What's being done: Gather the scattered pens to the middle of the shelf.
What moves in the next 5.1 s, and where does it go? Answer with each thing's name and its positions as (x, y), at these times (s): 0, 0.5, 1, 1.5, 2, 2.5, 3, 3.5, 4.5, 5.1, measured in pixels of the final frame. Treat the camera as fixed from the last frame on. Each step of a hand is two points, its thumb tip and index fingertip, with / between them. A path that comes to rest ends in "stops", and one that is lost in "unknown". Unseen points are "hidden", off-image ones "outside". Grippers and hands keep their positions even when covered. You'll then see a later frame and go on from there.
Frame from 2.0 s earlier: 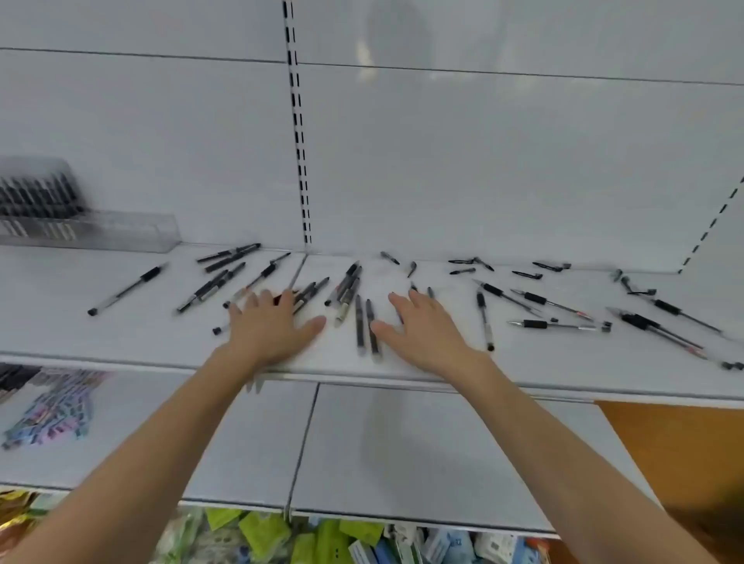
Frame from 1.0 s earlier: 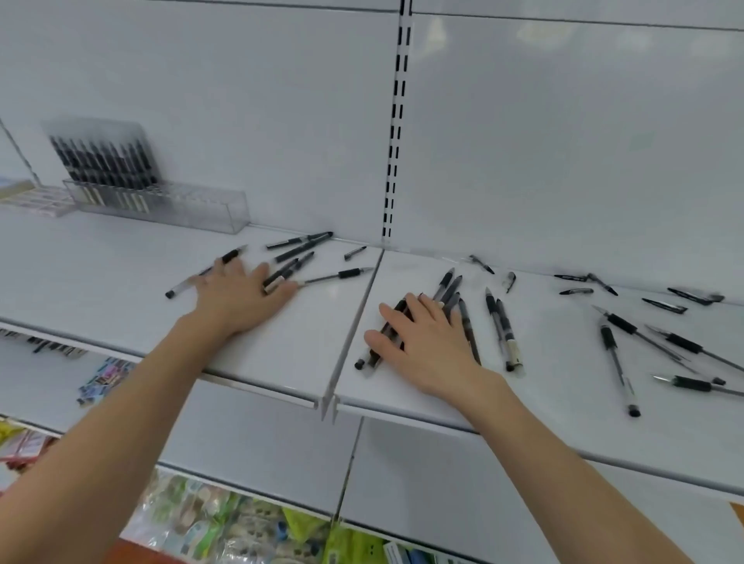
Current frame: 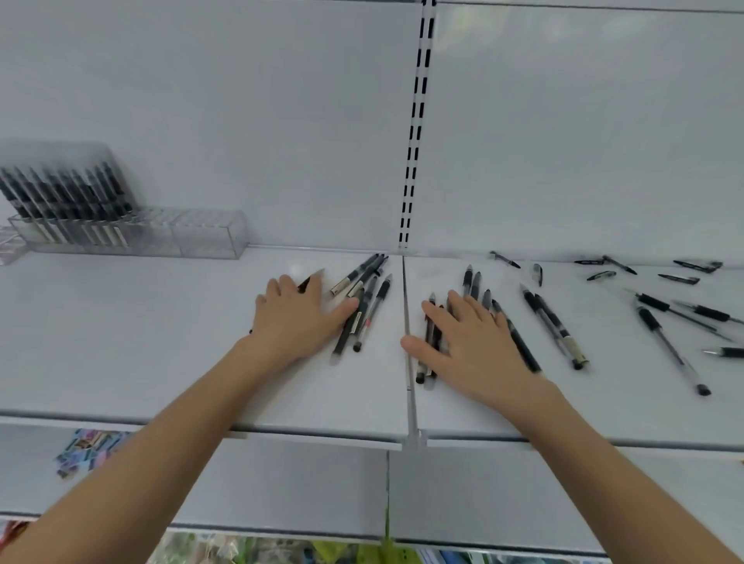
clear pen with black grip and red label: (373, 312) (401, 308) hidden hidden hidden hidden hidden hidden hidden hidden
clear pen with black grip and red label: (711, 314) (711, 314) (711, 314) (711, 314) (711, 314) outside outside stops
clear pen with black grip: (672, 349) (672, 349) (672, 349) (652, 324) (620, 320) (620, 320) (620, 320) (620, 320) hidden hidden
clear pen with black grip: (680, 314) (680, 314) (680, 314) (680, 314) (680, 314) (680, 314) (680, 314) (680, 314) (737, 326) hidden
clear pen with black grip: (727, 352) (727, 352) (727, 352) (727, 352) (676, 343) (678, 325) (692, 340) (692, 340) outside hidden
clear pen with black grip: outside outside outside outside outside outside outside outside (733, 362) hidden
bunch of dark gel pens: (471, 314) (462, 322) (499, 325) (557, 331) (585, 322) (605, 317) (619, 313) (655, 317) (726, 321) (713, 316)
dark gel pen: (348, 323) (384, 307) hidden hidden hidden hidden hidden hidden hidden hidden
dark gel pen: (353, 276) (368, 274) hidden hidden hidden hidden hidden hidden hidden hidden
dark gel pen: (367, 276) (384, 272) hidden hidden hidden hidden hidden hidden hidden hidden
left hand: (354, 300)/(318, 275) (409, 318)/(383, 284) (498, 338)/(463, 292) (591, 355)/(517, 296) (638, 354)/(559, 289) (668, 358)/(589, 293) (698, 349)/(616, 301) (741, 358)/(623, 303) outside/(694, 292) (645, 310)/(586, 288)
right hand: (404, 336)/(420, 297) (441, 345)/(456, 302) (519, 346)/(527, 307) (625, 351)/(626, 326) (703, 335)/(706, 317) (713, 324)/(718, 332) outside outside outside (723, 347)/(706, 301)

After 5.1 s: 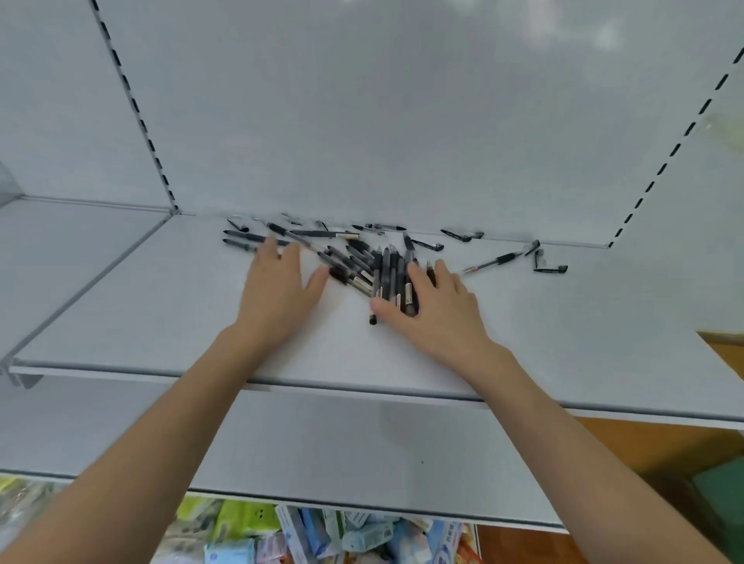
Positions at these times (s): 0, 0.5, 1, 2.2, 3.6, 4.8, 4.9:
clear pen with black grip and red label: (431, 294) (431, 294) (431, 294) (431, 294) (431, 294) (423, 336) (426, 330)
bunch of dark gel pens: (381, 272) (360, 257) (352, 252) (353, 250) (407, 269) (412, 264) (413, 260)
clear pen cap with black clip: (551, 270) (551, 270) (551, 270) (551, 270) hidden (472, 261) (472, 254)
left hand: (325, 265)/(294, 245) (333, 251)/(315, 243) (316, 231)/(296, 227) (307, 244)/(286, 238) (386, 247)/(349, 231) (418, 282)/(371, 248) (425, 275)/(378, 245)
right hand: (374, 300)/(408, 262) (365, 289)/(400, 257) (364, 287)/(399, 254) (358, 285)/(399, 252) (503, 252)/(516, 260) (428, 278)/(430, 266) (429, 272)/(430, 263)

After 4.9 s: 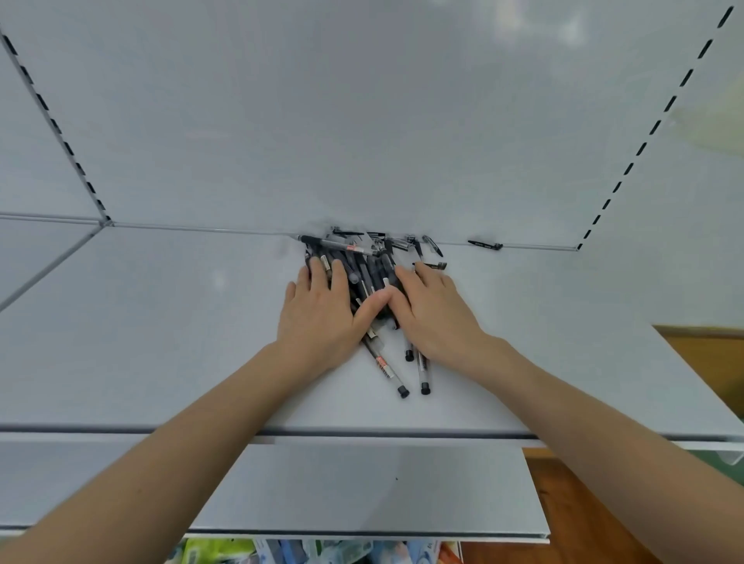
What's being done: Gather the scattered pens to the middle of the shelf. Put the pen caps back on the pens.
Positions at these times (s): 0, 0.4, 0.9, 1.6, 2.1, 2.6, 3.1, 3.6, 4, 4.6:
clear pen with black grip: hidden hidden hidden hidden hidden (267, 287) (239, 285) (242, 281) (262, 274) (325, 250)
clear pen with black grip and red label: (379, 361) (370, 351) (370, 351) (337, 328) (340, 315) (343, 326) stops
left hand: (383, 291)/(335, 256) (357, 248)/(324, 232) (365, 296)/(327, 239) (347, 299)/(315, 252) (301, 278)/(287, 288) (271, 277)/(260, 282) (238, 282)/(232, 286) (239, 278)/(237, 284) (259, 268)/(256, 271) (322, 251)/(328, 249)
right hand: (390, 286)/(392, 274) (464, 243)/(473, 254) (417, 283)/(428, 248) (357, 364)/(370, 286) (378, 311)/(389, 270) (366, 324)/(370, 319) (325, 230)/(329, 237) (331, 245)/(351, 248) (385, 211)/(385, 216) (437, 239)/(441, 245)

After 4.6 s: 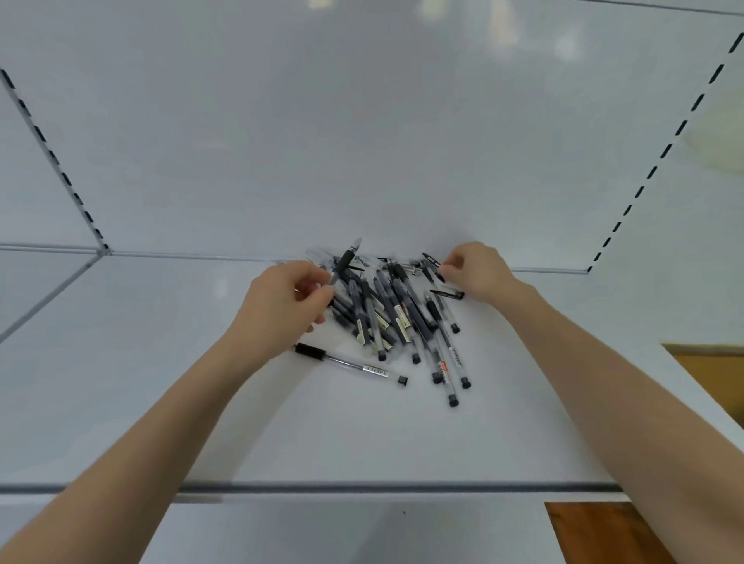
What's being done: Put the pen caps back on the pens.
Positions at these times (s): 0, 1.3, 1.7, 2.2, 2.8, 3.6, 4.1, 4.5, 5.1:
clear pen with black grip: (329, 283) (362, 303) (302, 297) (188, 295) hidden hidden (174, 319) stops
clear pen with black grip and red label: hidden hidden hidden (272, 281) (204, 270) (208, 287) (219, 270) (205, 274) (208, 303)
clear pen cap with black clip: (435, 263) (421, 278) (351, 273) (204, 280) hidden hidden (217, 281) stops
clear pen cap with black clip: hidden hidden hidden hidden hidden (333, 226) (308, 213) (291, 238) (245, 284)
left hand: (327, 284)/(333, 281) (361, 301)/(370, 306) (303, 293)/(308, 303) (201, 300)/(184, 301) (238, 252)/(248, 266) (252, 271)/(261, 274) (268, 277)/(274, 276) (261, 278)/(267, 283) (219, 300)/(222, 308)
right hand: (443, 265)/(447, 270) (425, 277)/(411, 272) (374, 276)/(363, 255) (318, 285)/(332, 292) (255, 307)/(269, 332) (335, 230)/(337, 228) (303, 210)/(306, 184) (293, 235)/(294, 226) (330, 296)/(331, 301)

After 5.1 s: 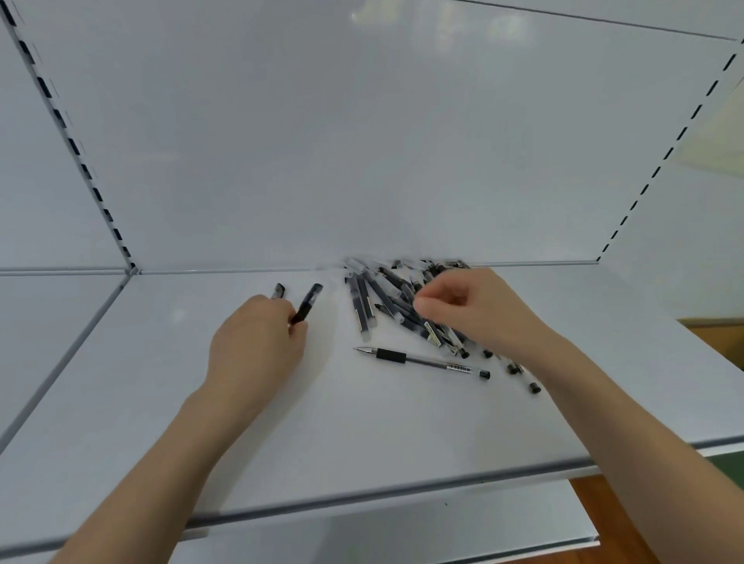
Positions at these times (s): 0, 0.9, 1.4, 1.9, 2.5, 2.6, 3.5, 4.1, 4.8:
clear pen with black grip and red label: (300, 316) hidden hidden hidden hidden hidden hidden hidden (320, 349)
clear pen with black grip and red label: (422, 362) (376, 325) (358, 332) (366, 327) (371, 288) (368, 291) (356, 312) hidden hidden
bunch of dark gel pens: (413, 305) (413, 305) (413, 305) (413, 305) (413, 305) (413, 305) (413, 305) (413, 305) (437, 309)
clear pen cap with black clip: (313, 294) hidden hidden hidden hidden hidden hidden hidden (299, 305)
clear pen cap with black clip: hidden hidden (449, 267) (447, 231) (427, 242) (420, 241) (388, 282) (368, 289) (346, 298)
left hand: (293, 312)/(288, 321) (382, 286)/(383, 301) (372, 292)/(380, 305) (378, 290)/(392, 302) (366, 284)/(381, 295) (365, 288)/(378, 299) (357, 309)/(366, 318) (360, 294)/(346, 295) (422, 324)/(384, 318)
right hand: (413, 300)/(412, 305) (433, 263)/(428, 270) (453, 265)/(448, 268) (452, 229)/(445, 232) (427, 243)/(416, 234) (425, 241)/(416, 229) (398, 273)/(389, 265) (497, 258)/(489, 259) (488, 264)/(491, 271)

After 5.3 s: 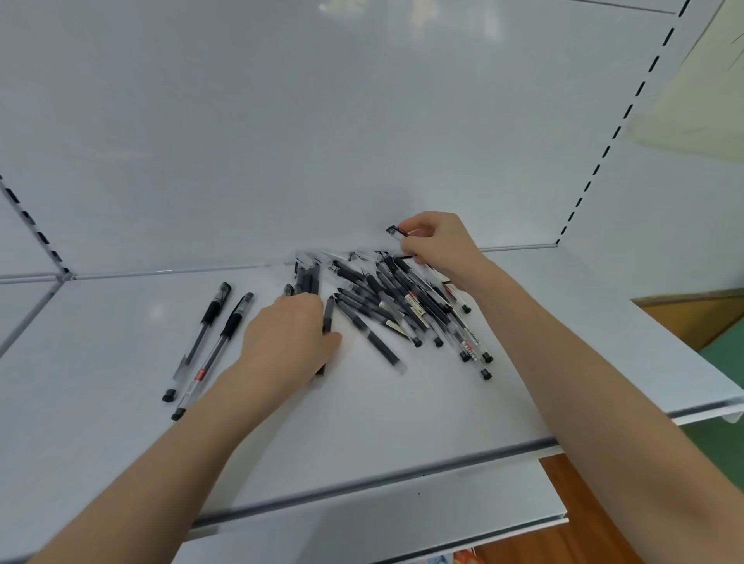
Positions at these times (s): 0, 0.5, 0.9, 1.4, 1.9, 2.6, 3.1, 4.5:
clear pen with black grip: hidden hidden hidden hidden hidden hidden (347, 296) (210, 309)
bunch of dark gel pens: (381, 302) (388, 301) (408, 302) (397, 303) (368, 299) (354, 305) (365, 317) (365, 317)
clear pen cap with black clip: (398, 231) (415, 245) (453, 264) (461, 277) (499, 295) (491, 304) (421, 242) (215, 293)
left hand: (331, 323)/(314, 323) (368, 298)/(346, 296) (431, 272)/(390, 289) (416, 292)/(388, 279) (484, 311)/(438, 310) (424, 303)/(400, 305) (354, 295)/(333, 322) (223, 303)/(201, 301)
right hand: (405, 245)/(395, 228) (419, 256)/(421, 249) (455, 270)/(453, 260) (465, 281)/(460, 258) (495, 286)/(495, 273) (485, 294)/(489, 282) (424, 230)/(429, 214) (323, 310)/(346, 312)

